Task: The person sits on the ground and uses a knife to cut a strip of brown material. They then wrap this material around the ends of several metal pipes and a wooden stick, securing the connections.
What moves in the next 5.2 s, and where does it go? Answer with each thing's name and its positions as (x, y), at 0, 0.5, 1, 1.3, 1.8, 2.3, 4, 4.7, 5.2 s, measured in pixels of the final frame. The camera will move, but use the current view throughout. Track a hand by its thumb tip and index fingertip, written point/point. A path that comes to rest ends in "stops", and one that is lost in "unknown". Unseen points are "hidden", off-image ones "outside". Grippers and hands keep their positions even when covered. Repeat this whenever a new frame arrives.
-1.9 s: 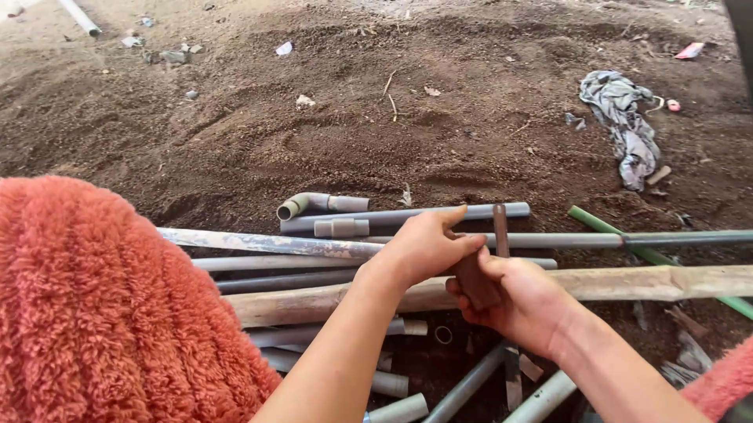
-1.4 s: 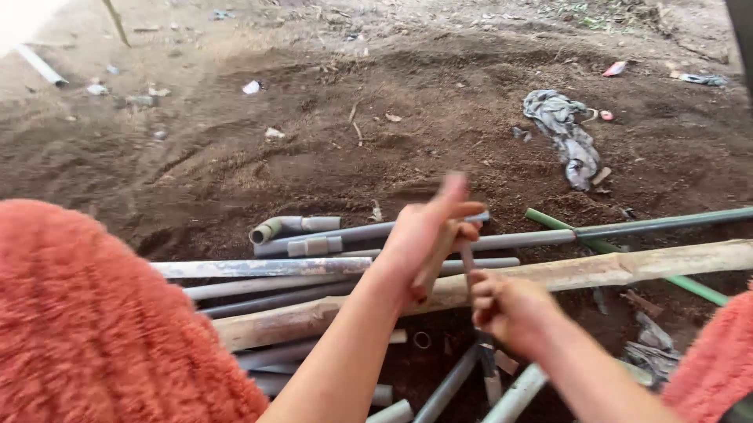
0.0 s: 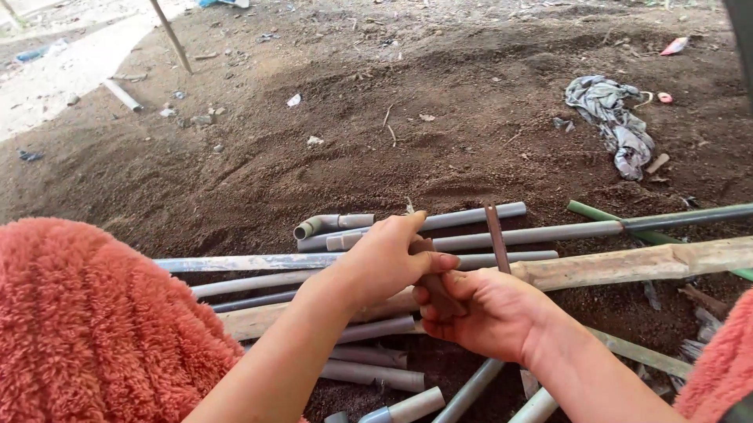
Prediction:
folded brown strip: (438, 289) (454, 231) (443, 226) (416, 225) (423, 230) (410, 258) (232, 207) (298, 218) (351, 229)
long paint-stained blue, brown and cream pipe: (224, 263) (224, 263) (224, 263) (224, 263) (224, 263) (224, 263) (179, 158) (236, 175) (236, 175)
long whitish pipe with wider gray section: (288, 278) (288, 278) (288, 278) (288, 278) (288, 278) (288, 278) (288, 278) (328, 233) (205, 180)
left hand: (428, 260)/(419, 253) (422, 184)/(371, 151) (431, 203)/(449, 211) (395, 190)/(409, 195) (399, 200)/(419, 207) (382, 229)/(406, 236) (199, 180)/(204, 184) (277, 189)/(274, 201) (300, 204)/(316, 219)
right hand: (439, 279)/(429, 277) (458, 219)/(449, 229) (429, 233)/(434, 245) (426, 237)/(419, 258) (418, 243)/(423, 278) (416, 275)/(433, 294) (426, 101)/(449, 97) (421, 232)/(421, 234) (353, 171)/(352, 149)

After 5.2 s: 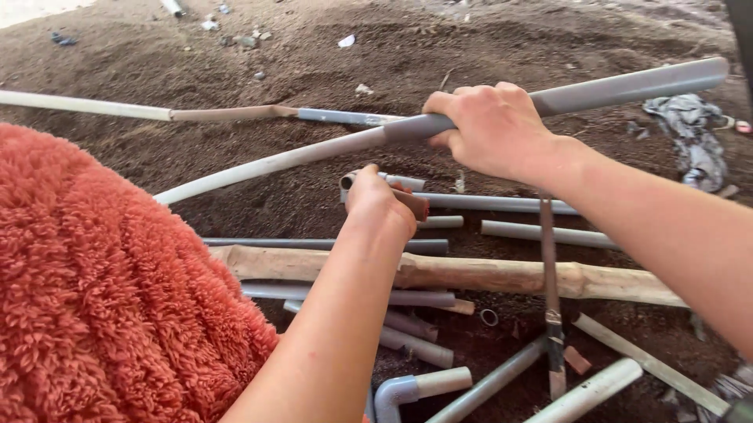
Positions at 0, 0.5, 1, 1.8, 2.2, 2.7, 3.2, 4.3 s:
folded brown strip: (411, 204) (465, 299) (461, 273) (456, 244) (452, 243) (458, 242) hidden hidden
long whitish pipe with wider gray section: (394, 132) (529, 320) (556, 355) (545, 317) (539, 315) (531, 322) (564, 387) (564, 387)
long dark green pole with gray pipe end: (576, 237) (576, 237) (576, 237) (576, 237) (576, 237) outside outside (663, 287)
left hand: (364, 167)/(373, 186) (420, 261)/(431, 266) (423, 219)/(384, 237) (466, 213)/(448, 214) (460, 216)/(442, 217) (479, 204)/(458, 211) (385, 104)/(354, 124) (246, 129)/(222, 160)
right hand: (435, 144)/(437, 119) (551, 341)/(542, 318) (540, 319)/(534, 321) (556, 327)/(553, 339) (556, 333)/(558, 343) (570, 327)/(574, 338) (571, 248)/(555, 255) (550, 201)/(530, 205)

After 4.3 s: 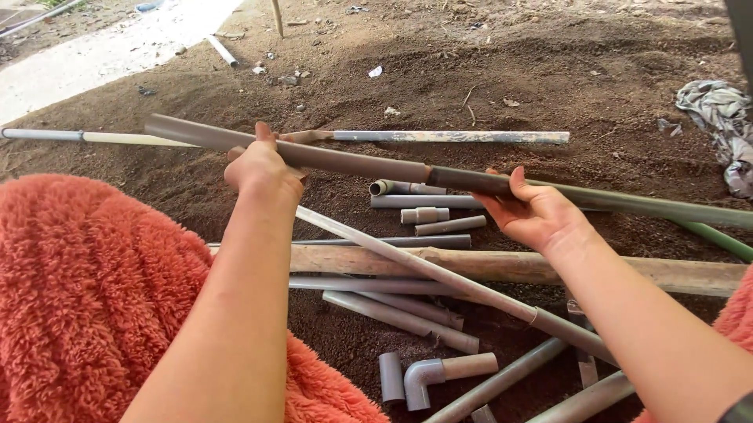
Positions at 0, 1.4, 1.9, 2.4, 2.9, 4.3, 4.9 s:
long dark green pole with gray pipe end: (576, 196) (617, 218) (632, 204) (600, 193) (569, 197) (497, 200) (489, 199)
left hand: (261, 117)/(245, 147) (326, 166)/(326, 179) (283, 125)/(311, 139) (287, 107)/(300, 122) (265, 107)/(271, 128) (254, 165)/(267, 169) (243, 169)/(248, 174)
right hand: (523, 164)/(509, 173) (510, 177)/(502, 198) (547, 166)/(531, 189) (665, 179)/(660, 174) (639, 208)/(646, 189) (681, 217)/(657, 210) (635, 211)/(640, 204)

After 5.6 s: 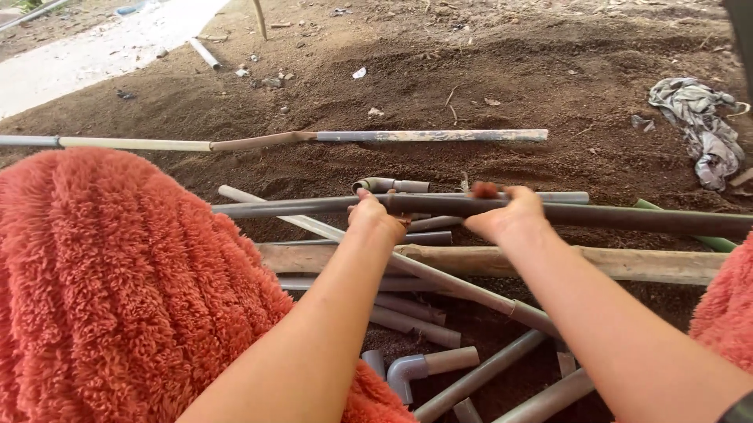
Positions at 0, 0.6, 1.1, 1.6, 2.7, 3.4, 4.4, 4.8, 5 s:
folded brown strip: hidden hidden hidden hidden hidden (364, 194) (391, 215) (392, 214) (383, 206)
long dark green pole with gray pipe end: (435, 206) (427, 161) (362, 186) (344, 194) (289, 177) (262, 209) (276, 223) stops
left hand: (358, 191)/(350, 208) (304, 139)/(304, 140) (301, 159)/(315, 171) (306, 201)/(309, 198) (367, 159)/(386, 162) (322, 188)/(344, 178) (392, 183)/(366, 211) (381, 192)/(371, 209) (375, 185)/(368, 198)
right hand: (508, 190)/(501, 186) (613, 163)/(602, 154) (444, 162)/(407, 177) (519, 156)/(506, 172) (467, 166)/(459, 187) (411, 185)/(404, 188) (402, 223)/(408, 222) (407, 222)/(415, 217) (408, 208)/(414, 206)

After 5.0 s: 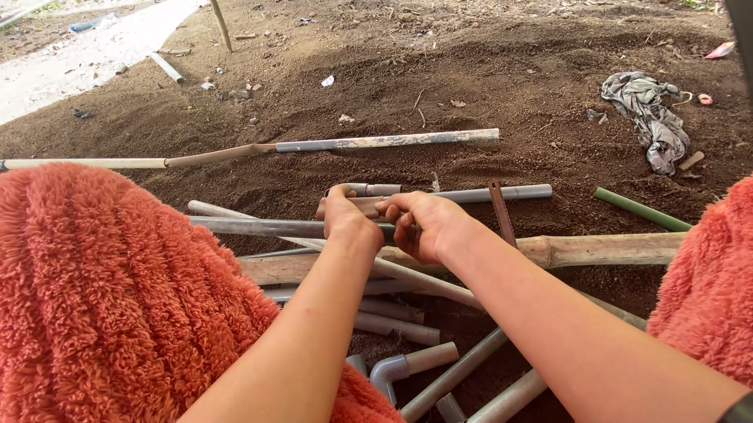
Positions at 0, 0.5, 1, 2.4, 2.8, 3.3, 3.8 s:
folded brown strip: (359, 208) (358, 204) (409, 176) (403, 180) (402, 180) (407, 178) (396, 162)
long dark green pole with gray pipe end: (253, 228) (255, 222) (245, 230) (247, 188) (244, 185) (239, 185) (237, 173)
left hand: (350, 187)/(344, 201) (346, 178)/(342, 202) (331, 178)/(340, 206) (371, 166)/(408, 169) (369, 161)/(406, 166) (378, 160)/(412, 159) (368, 148)/(403, 146)
right hand: (383, 208)/(389, 206) (374, 203)/(388, 206) (432, 174)/(435, 173) (437, 184)/(403, 188) (432, 197)/(411, 197) (431, 185)/(408, 185) (425, 174)/(406, 172)

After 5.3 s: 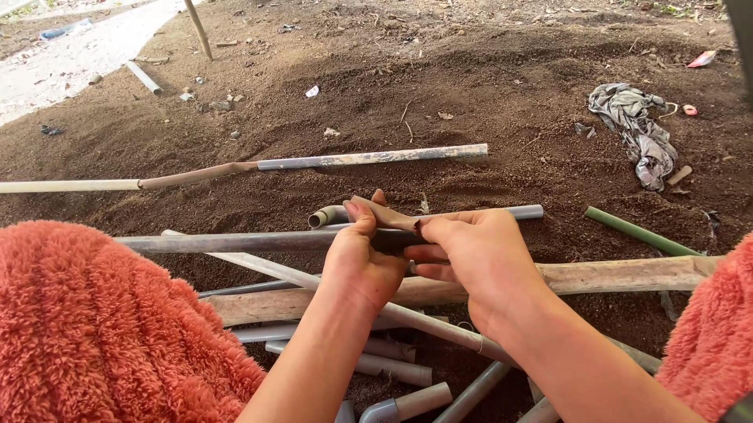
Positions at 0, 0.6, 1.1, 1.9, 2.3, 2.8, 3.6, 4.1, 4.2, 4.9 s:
folded brown strip: (386, 216) (386, 212) (405, 203) (399, 243) (387, 247) (392, 224) (374, 206) (383, 210) stops
long dark green pole with gray pipe end: (218, 243) (225, 234) (216, 235) (233, 285) stops
left hand: (351, 194)/(372, 192) (365, 178)/(395, 181) (394, 177)/(417, 182) (350, 247)/(373, 268) (366, 233)/(369, 252) (371, 208)/(393, 228) (360, 191)/(374, 192) (386, 196)/(395, 196) (388, 199)/(391, 199) (394, 194)/(401, 197)
right hand: (425, 230)/(418, 227) (421, 217)/(413, 237) (428, 218)/(420, 237) (422, 247)/(429, 250) (405, 253)/(399, 250) (403, 226)/(404, 224) (388, 226)/(392, 223) (402, 217)/(402, 222) (400, 220)/(398, 225) (402, 225)/(405, 224)

